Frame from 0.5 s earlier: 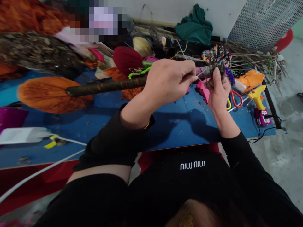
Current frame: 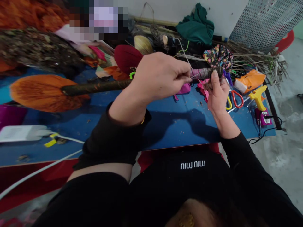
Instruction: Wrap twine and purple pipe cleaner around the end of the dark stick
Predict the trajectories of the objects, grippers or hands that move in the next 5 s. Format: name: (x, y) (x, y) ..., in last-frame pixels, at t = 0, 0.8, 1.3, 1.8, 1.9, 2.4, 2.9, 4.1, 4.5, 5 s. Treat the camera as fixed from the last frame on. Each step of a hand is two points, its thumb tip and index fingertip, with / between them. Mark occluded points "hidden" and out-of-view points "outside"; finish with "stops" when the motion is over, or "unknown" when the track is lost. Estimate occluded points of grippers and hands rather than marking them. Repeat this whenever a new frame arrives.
dark stick with orange fabric bulb: (116, 85) (90, 87) (119, 83) (100, 82) (103, 82) (123, 80) (122, 80) (119, 73) (122, 75) (126, 79)
grey twine: (201, 75) (200, 75) (200, 75) (200, 74) (199, 74) (203, 74) (204, 75) (212, 58) (207, 58) (207, 63)
left hand: (188, 79)/(185, 84) (175, 67)/(169, 72) (200, 79)/(197, 78) (187, 81)/(188, 73) (187, 79)/(186, 74) (191, 78)/(193, 81) (196, 68)/(186, 81) (191, 67)/(199, 54) (195, 68)/(204, 56) (199, 72)/(208, 60)

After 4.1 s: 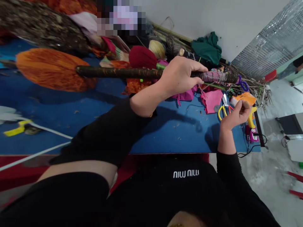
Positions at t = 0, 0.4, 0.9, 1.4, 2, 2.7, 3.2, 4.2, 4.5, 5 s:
dark stick with orange fabric bulb: (133, 73) (135, 75) (137, 79) (136, 77) (139, 83) (146, 85) (142, 82) (141, 82) (143, 83) (143, 85)
grey twine: (217, 78) (215, 78) (213, 81) (218, 81) (214, 88) (215, 95) (219, 90) (218, 90) (217, 93) (215, 94)
left hand: (200, 81)/(208, 72) (204, 83)/(212, 75) (206, 87)/(215, 79) (205, 86)/(214, 77) (205, 91)/(214, 84) (206, 97)/(214, 91) (205, 92)/(214, 85) (205, 91)/(213, 85) (205, 95)/(213, 88) (205, 96)/(213, 91)
right hand: (240, 99)/(238, 101) (208, 78)/(210, 77) (211, 83)/(214, 84) (215, 90)/(217, 88) (213, 87)/(213, 88) (215, 94)/(213, 97) (217, 101)/(218, 97) (213, 108)/(214, 108) (216, 100)/(218, 94) (216, 94)/(215, 96)

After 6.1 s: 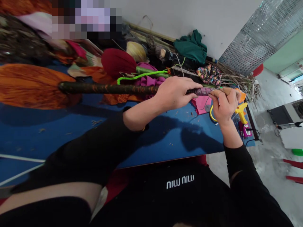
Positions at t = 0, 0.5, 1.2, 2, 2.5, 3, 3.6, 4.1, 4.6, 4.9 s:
dark stick with orange fabric bulb: (121, 90) (120, 88) (124, 90) (122, 91) (120, 89) (120, 90) (120, 90) (124, 100) (130, 99) (131, 98)
left hand: (194, 95)/(202, 88) (193, 93)/(201, 86) (196, 96)/(203, 89) (195, 97)/(203, 91) (194, 94)/(201, 89) (194, 92)/(201, 86) (192, 93)/(201, 85) (203, 97)/(203, 87) (201, 100)/(204, 90) (203, 100)/(207, 87)
right hand: (210, 95)/(211, 94) (205, 106)/(206, 103) (204, 102)/(204, 104) (205, 95)/(206, 97) (221, 106)/(214, 110) (216, 112)/(217, 115) (223, 92)/(215, 92) (221, 94)/(214, 90) (219, 93)/(211, 91) (217, 93)/(211, 91)

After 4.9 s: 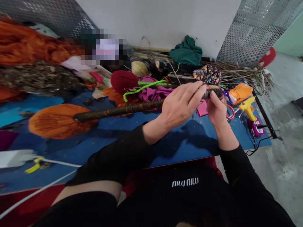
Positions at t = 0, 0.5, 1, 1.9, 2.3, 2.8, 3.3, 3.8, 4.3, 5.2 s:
dark stick with orange fabric bulb: (128, 109) (124, 108) (132, 109) (119, 106) (110, 103) (113, 104) (114, 104) (118, 106) (121, 114) (122, 112)
grey twine: (207, 94) (204, 99) (208, 112) (202, 92) (195, 86) (199, 90) (196, 91) (201, 99) (205, 100) (209, 103)
left hand: (199, 100)/(202, 86) (199, 104)/(198, 95) (199, 116)/(202, 112) (193, 95)/(199, 85) (189, 90)/(196, 79) (194, 93)/(198, 85) (193, 94)/(195, 87) (196, 100)/(198, 95) (199, 104)/(203, 98) (200, 105)/(207, 98)
right hand: (210, 90)/(206, 89) (199, 101)/(203, 108) (209, 89)/(207, 99) (200, 92)/(200, 105) (199, 106)/(196, 109) (192, 110)/(194, 117) (205, 106)/(199, 103) (206, 98)/(201, 102) (206, 93)/(204, 101) (222, 88)/(224, 94)

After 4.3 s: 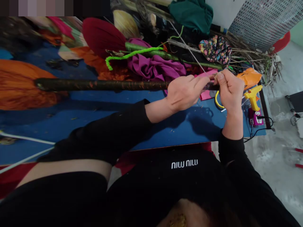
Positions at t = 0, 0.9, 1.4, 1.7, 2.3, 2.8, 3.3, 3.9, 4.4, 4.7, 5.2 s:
dark stick with orange fabric bulb: (107, 85) (109, 81) (92, 80) (86, 79) (61, 75) (68, 81) (71, 81) (64, 84) (37, 84) (34, 84) (46, 84)
grey twine: (213, 82) (216, 86) (217, 68) (216, 60) (242, 37) (242, 23) (202, 78) (204, 74) (195, 48) (197, 59) (182, 108)
left hand: (204, 87)/(208, 80) (207, 87)/(214, 80) (204, 69)/(214, 61) (201, 64)/(211, 54) (191, 57)/(203, 39) (191, 59)/(197, 47) (191, 57)/(197, 42) (187, 59)/(193, 43) (175, 55)/(184, 34) (171, 51)/(181, 31) (178, 56)/(185, 40)
right hand: (219, 72)/(210, 84) (237, 70)/(233, 79) (254, 75)/(238, 76) (249, 78)/(240, 80) (283, 38)/(259, 42) (278, 5)/(260, 36) (203, 104)/(196, 108) (211, 99)/(207, 98) (281, 121)/(288, 113) (220, 62)/(214, 54) (234, 75)/(224, 77)

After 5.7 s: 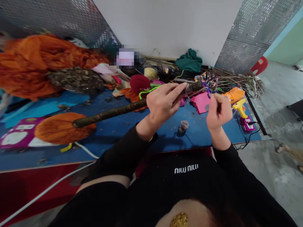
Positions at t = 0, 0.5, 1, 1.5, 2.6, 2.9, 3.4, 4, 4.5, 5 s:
dark stick with orange fabric bulb: (121, 110) (119, 109) (122, 110) (120, 107) (115, 107) (119, 107) (127, 109) (125, 109) (127, 109) (128, 109)
grey twine: (183, 127) (192, 121) (193, 119) (192, 119) (188, 116) (188, 116) (192, 117) (190, 117) (187, 117) (187, 118)
left hand: (182, 91)/(185, 84) (180, 90)/(184, 82) (181, 94)/(186, 85) (181, 89)/(186, 80) (184, 87)/(190, 79) (188, 93)/(193, 85) (192, 101)/(199, 94) (191, 100)/(199, 93) (192, 99)/(198, 94) (195, 101)/(197, 95)
right hand: (211, 97)/(207, 95) (229, 94)/(222, 96) (206, 93)/(205, 89) (213, 110)/(215, 111) (186, 99)/(188, 95) (220, 84)/(217, 93) (194, 90)/(194, 88) (194, 102)/(193, 101) (208, 110)/(201, 117) (199, 113)/(194, 122)

